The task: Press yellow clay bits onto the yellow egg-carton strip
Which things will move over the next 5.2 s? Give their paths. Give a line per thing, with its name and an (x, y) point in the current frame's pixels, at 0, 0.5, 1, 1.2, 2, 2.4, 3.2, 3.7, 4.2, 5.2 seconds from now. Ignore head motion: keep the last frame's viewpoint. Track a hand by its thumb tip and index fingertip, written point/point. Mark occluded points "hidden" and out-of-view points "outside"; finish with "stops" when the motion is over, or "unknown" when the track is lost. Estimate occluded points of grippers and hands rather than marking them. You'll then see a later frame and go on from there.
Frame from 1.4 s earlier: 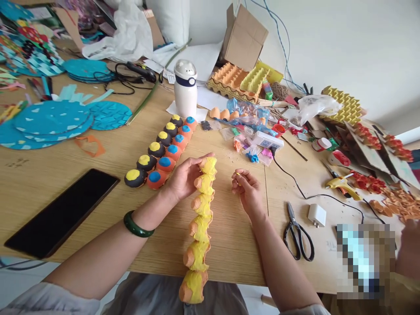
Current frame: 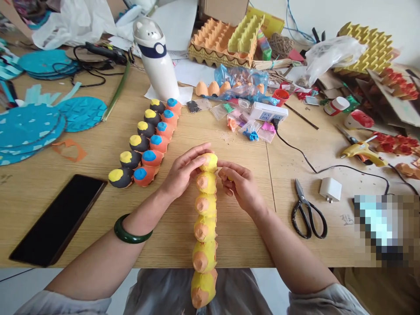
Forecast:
small piece of yellow clay: hidden (231, 176) (226, 174) (224, 173) (217, 170) (214, 168) (215, 168) (217, 169) (216, 170) hidden
left hand: (207, 157)/(210, 145) (207, 157)/(212, 145) (208, 159)/(212, 147) (209, 158)/(211, 147) (219, 169)/(222, 167) (215, 167)/(219, 163) (212, 165)/(218, 160) (215, 167)/(220, 164) (216, 170)/(220, 166) (210, 161)/(213, 159)
right hand: (221, 169)/(216, 165) (225, 164)/(219, 164) (223, 168)/(217, 165) (225, 162)/(221, 161) (219, 167)/(214, 153) (218, 166)/(217, 173) (219, 167)/(217, 175) (220, 167)/(217, 175) (220, 166)/(219, 176) (223, 162)/(220, 165)

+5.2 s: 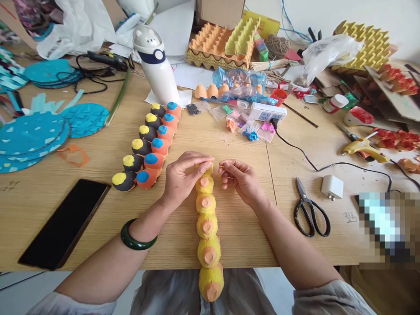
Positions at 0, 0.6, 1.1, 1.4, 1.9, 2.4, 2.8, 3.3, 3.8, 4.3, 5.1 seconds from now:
yellow egg-carton strip: (207, 227) (207, 227) (207, 227) (206, 226) (202, 216) (203, 216) (210, 210) (210, 209) (199, 212) (197, 213) (204, 212)
small piece of yellow clay: hidden hidden hidden hidden (228, 178) (231, 175) (239, 175) (238, 178) hidden hidden (239, 176)
left hand: (211, 163)/(213, 160) (214, 166)/(220, 164) (219, 178)/(221, 157) (214, 189)/(214, 154) (211, 181)/(208, 137) (216, 173)/(218, 150) (219, 170)/(210, 147) (218, 167)/(212, 144) (216, 166)/(219, 151) (217, 168)/(220, 155) (216, 166)/(218, 149)
right hand: (223, 163)/(220, 166) (222, 164)/(219, 172) (220, 165)/(220, 171) (218, 166)/(219, 171) (222, 166)/(222, 174) (226, 162)/(225, 171) (222, 166)/(222, 172) (226, 168)/(220, 169) (222, 174)/(216, 170) (223, 174)/(214, 172) (225, 168)/(219, 160)

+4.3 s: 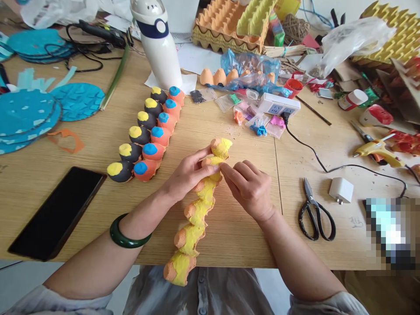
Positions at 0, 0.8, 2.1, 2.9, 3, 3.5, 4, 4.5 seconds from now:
left hand: (222, 164)/(226, 149) (222, 162)/(224, 143) (218, 163)/(227, 143) (224, 167)/(231, 146) (226, 169)/(232, 147) (224, 174)/(228, 145) (220, 164)/(226, 141) (220, 165)/(225, 141)
right hand: (228, 170)/(219, 168) (232, 165)/(226, 156) (222, 167)/(224, 175) (221, 166)/(227, 178) (221, 166)/(227, 179) (222, 165)/(229, 178) (220, 169)/(224, 174) (219, 171)/(221, 176)

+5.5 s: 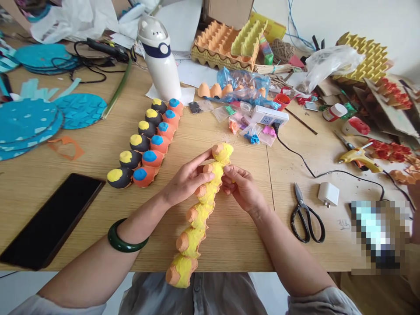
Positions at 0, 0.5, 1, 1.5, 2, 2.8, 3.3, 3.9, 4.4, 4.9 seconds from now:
yellow egg-carton strip: (200, 214) (202, 214) (207, 210) (208, 208) (206, 203) (202, 207) (198, 208) (195, 210) (189, 210) (189, 209)
small piece of yellow clay: hidden (232, 182) (233, 177) (235, 182) (238, 167) (230, 165) (230, 172) (240, 166) (248, 163) (229, 168)
left hand: (218, 172)/(222, 147) (218, 173)/(218, 147) (219, 168)/(216, 144) (212, 165)/(214, 149) (209, 161)/(208, 146) (205, 162)/(211, 156) (203, 151)/(206, 158) (199, 147)/(203, 155) (189, 138)/(196, 150) (187, 137)/(202, 145)
right hand: (224, 165)/(230, 179) (224, 166)/(229, 179) (228, 161)/(230, 177) (227, 163)/(228, 176) (238, 168)/(243, 158) (231, 163)/(229, 159) (230, 162)/(229, 171) (232, 161)/(230, 165) (247, 155)/(244, 156) (221, 171)/(222, 165)

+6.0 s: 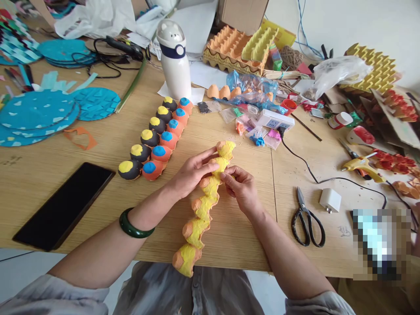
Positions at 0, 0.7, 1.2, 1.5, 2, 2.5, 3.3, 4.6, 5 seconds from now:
yellow egg-carton strip: (204, 207) (212, 202) (213, 198) (210, 196) (203, 201) (213, 190) (214, 180) (211, 192) (211, 192)
small piece of yellow clay: hidden hidden hidden hidden hidden hidden (240, 166) (232, 165) (228, 172)
left hand: (222, 163)/(225, 146) (220, 157)/(223, 149) (222, 167)/(228, 161) (220, 167)/(224, 163) (217, 176)/(212, 170) (225, 172)/(232, 156) (222, 167)/(215, 145) (217, 160)/(224, 158) (224, 169)/(228, 172)
right hand: (220, 172)/(223, 177) (224, 170)/(228, 174) (229, 168)/(229, 170) (231, 167)/(228, 170) (219, 176)/(224, 183) (229, 169)/(233, 175) (241, 158)/(238, 160) (234, 162)/(228, 161) (230, 168)/(220, 161)

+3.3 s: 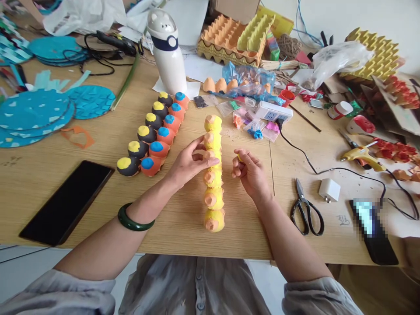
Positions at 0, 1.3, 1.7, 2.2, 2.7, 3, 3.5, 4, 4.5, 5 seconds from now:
yellow egg-carton strip: (213, 174) (210, 186) stops
small piece of yellow clay: (238, 158) (229, 158) (225, 164) (225, 162) (226, 163) (235, 172) (226, 160) (223, 163) stops
left hand: (220, 160)/(213, 139) (214, 153)/(221, 151) (221, 162)/(225, 165) (220, 163)/(224, 163) (220, 162)/(225, 160) (228, 175)/(237, 171) (218, 162)/(224, 159) (219, 162)/(222, 162) (219, 161)/(222, 164) (220, 162)/(225, 161)
right hand: (238, 150)/(235, 153) (231, 155)/(226, 155) (227, 161)/(218, 154) (227, 161)/(220, 154) (230, 156)/(223, 166) (228, 158)/(222, 161) (226, 163)/(222, 157) (225, 161)/(220, 165) stops

